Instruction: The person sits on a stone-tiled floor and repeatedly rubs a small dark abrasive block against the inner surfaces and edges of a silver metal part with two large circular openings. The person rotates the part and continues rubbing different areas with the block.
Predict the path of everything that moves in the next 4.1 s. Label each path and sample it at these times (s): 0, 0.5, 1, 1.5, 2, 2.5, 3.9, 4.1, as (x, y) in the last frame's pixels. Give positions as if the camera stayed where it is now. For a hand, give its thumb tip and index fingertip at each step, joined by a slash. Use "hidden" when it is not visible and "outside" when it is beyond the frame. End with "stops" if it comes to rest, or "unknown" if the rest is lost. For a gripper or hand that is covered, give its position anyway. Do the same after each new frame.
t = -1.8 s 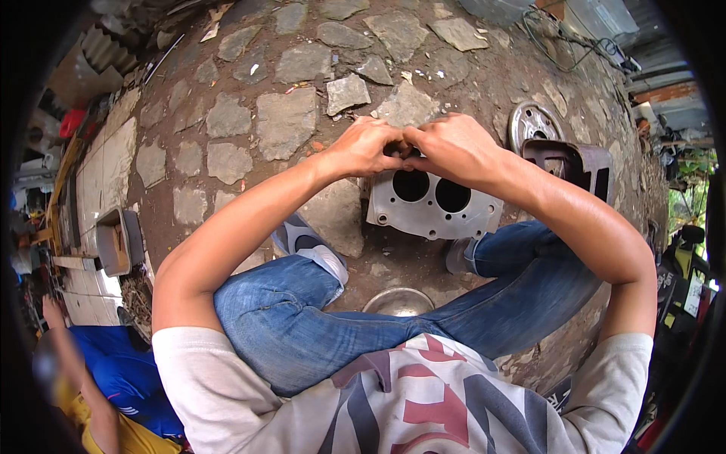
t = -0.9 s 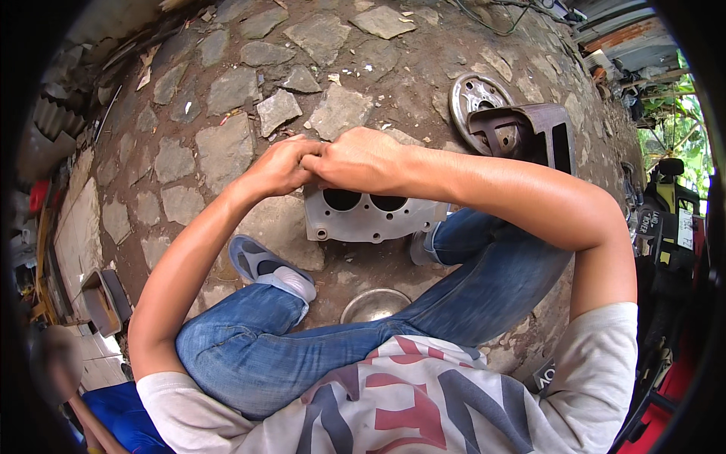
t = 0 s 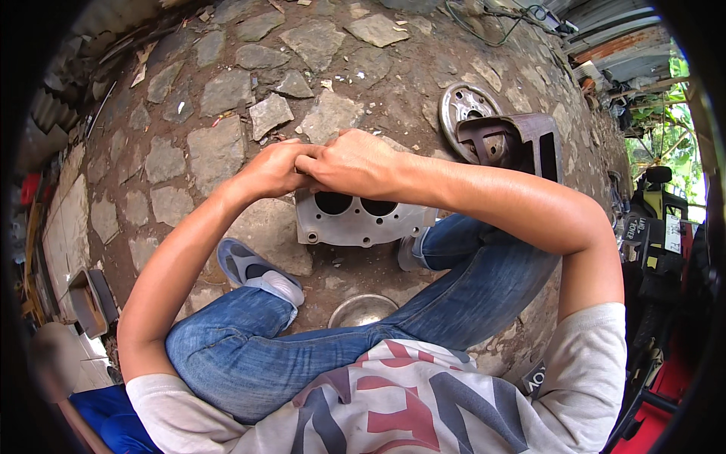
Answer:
small dark brown abrasive piece: (304, 163) (307, 162) (309, 160) (312, 148) (311, 137) (337, 111) (333, 85) (333, 87)
left hand: (317, 185)/(322, 163) (321, 183)/(318, 164) (324, 183)/(321, 160) (318, 172)/(322, 161) (323, 147)/(327, 135) (323, 113)/(322, 102) (324, 88)/(319, 79) (322, 90)/(314, 73)
right hand: (326, 180)/(319, 169) (324, 174)/(320, 165) (325, 174)/(314, 162) (323, 145)/(315, 132) (337, 115)/(348, 106) (343, 109)/(347, 121) (345, 86)/(354, 75) (345, 87)/(360, 75)

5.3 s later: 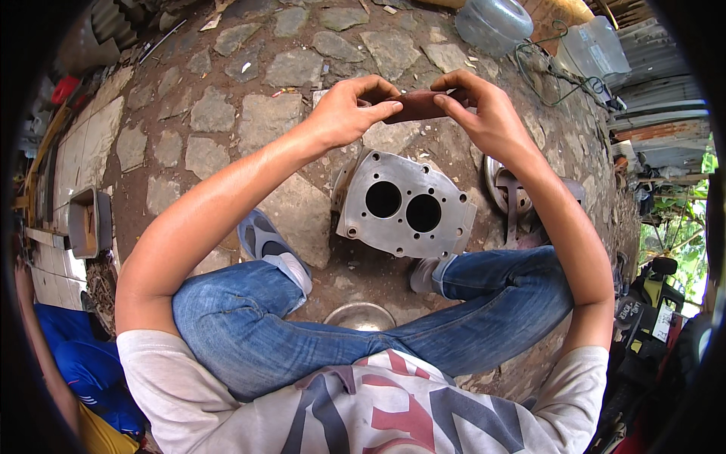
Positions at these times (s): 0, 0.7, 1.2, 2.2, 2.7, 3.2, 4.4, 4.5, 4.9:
small dark brown abrasive piece: (417, 106) (412, 114) (411, 123) (417, 112) (416, 121) (415, 124) (422, 90) stops
left hand: (400, 108)/(396, 100) (405, 111)/(407, 102) (412, 118)/(412, 110) (410, 118)/(409, 107) (409, 115)/(415, 104) (413, 114)/(412, 102) (417, 97)/(418, 91) stops
right hand: (438, 98)/(437, 86) (424, 118)/(424, 107) (423, 121)/(427, 107) (427, 118)/(431, 104) (427, 116)/(429, 106) (426, 116)/(426, 107) (430, 100)/(427, 90) stops

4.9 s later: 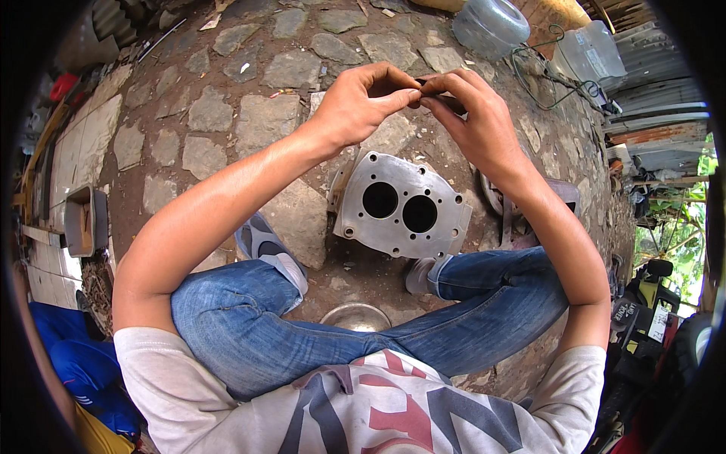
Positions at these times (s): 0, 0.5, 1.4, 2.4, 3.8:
small dark brown abrasive piece: (424, 93) (421, 97) (423, 97) (421, 97) (413, 104)
left hand: (415, 96)/(415, 92) (415, 99)/(416, 90) (418, 96)/(421, 93) (415, 95)/(412, 94) (409, 100)/(401, 100)
right hand: (427, 104)/(430, 92) (428, 104)/(429, 92) (432, 101)/(430, 87) (429, 107)/(430, 87) (424, 109)/(417, 101)

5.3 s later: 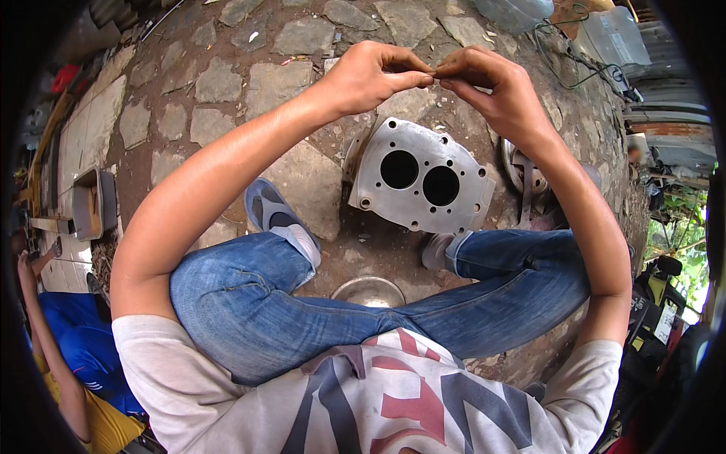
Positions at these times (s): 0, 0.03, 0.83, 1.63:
small dark brown abrasive piece: (434, 76) (434, 77) (436, 66) (427, 95)
left hand: (427, 79)/(426, 77) (428, 79)/(427, 77) (421, 68)/(418, 60) (421, 103)/(419, 97)
right hand: (448, 85)/(441, 70) (448, 84)/(442, 70) (451, 70)/(441, 58) (438, 97)/(434, 89)

